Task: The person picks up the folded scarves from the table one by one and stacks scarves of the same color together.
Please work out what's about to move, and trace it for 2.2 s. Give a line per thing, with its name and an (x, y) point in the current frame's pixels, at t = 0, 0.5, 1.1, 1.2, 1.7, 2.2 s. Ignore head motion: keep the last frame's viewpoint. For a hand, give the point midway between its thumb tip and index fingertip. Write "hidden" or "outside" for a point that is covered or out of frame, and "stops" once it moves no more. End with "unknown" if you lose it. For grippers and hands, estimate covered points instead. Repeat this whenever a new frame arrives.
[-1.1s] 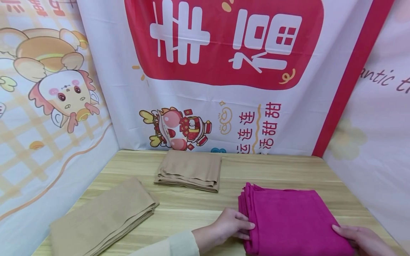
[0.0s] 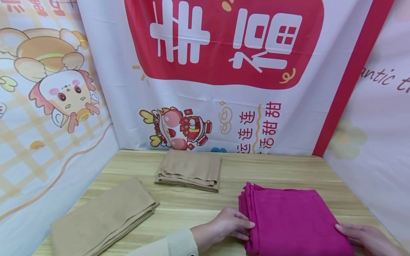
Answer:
left hand: (250, 225) (248, 223) (239, 215) (235, 213) (210, 204) (175, 196)

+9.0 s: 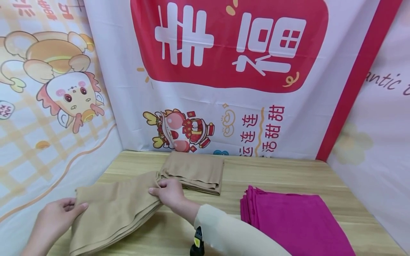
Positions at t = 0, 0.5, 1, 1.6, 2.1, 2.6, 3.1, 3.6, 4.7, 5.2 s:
folded tan scarf: (117, 211) (126, 207) (138, 203) (152, 202) (159, 202) (165, 204) (169, 207) (172, 210) (176, 214) (176, 215)
left hand: (80, 200) (91, 195) (103, 192) (116, 186) (125, 186) (132, 186) (138, 190) (141, 193) (146, 197) (147, 201)
right hand: (147, 189) (156, 187) (169, 185) (180, 190) (188, 195) (194, 201) (198, 206) (201, 213) (206, 218) (204, 221)

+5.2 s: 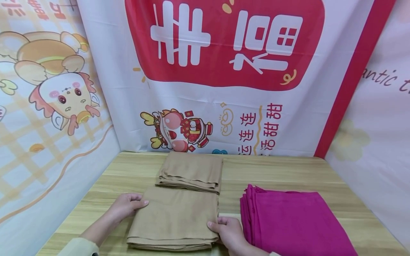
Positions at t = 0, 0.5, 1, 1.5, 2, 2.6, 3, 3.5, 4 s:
left hand: (146, 202) (145, 206) (145, 206) (144, 204) (143, 203) (141, 201) (140, 199) (139, 193) (140, 178)
right hand: (205, 222) (205, 224) (205, 225) (206, 227) (206, 227) (207, 227) (213, 225) (218, 215) (218, 192)

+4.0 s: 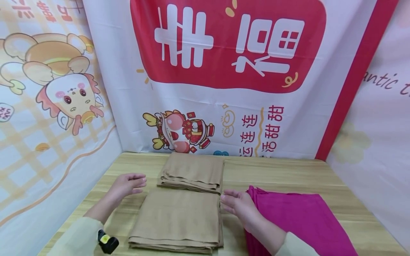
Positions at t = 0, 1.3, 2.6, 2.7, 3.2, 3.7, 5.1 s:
left hand: (142, 178) (160, 167) (166, 171) (166, 170) stops
right hand: (219, 193) (214, 167) (214, 174) stops

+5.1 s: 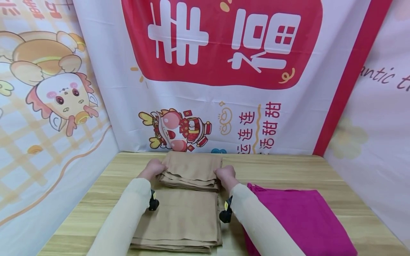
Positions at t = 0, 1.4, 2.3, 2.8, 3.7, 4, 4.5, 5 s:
folded tan scarf: (190, 170) (191, 169) (191, 168) (191, 168) (190, 169) (188, 170) (184, 174) (182, 178)
left hand: (161, 167) (170, 157) (172, 154) (172, 153) (169, 153) (167, 155) (161, 158) (157, 162)
right hand: (213, 172) (212, 164) (209, 160) (207, 159) (205, 158) (204, 158) (203, 161) (202, 165)

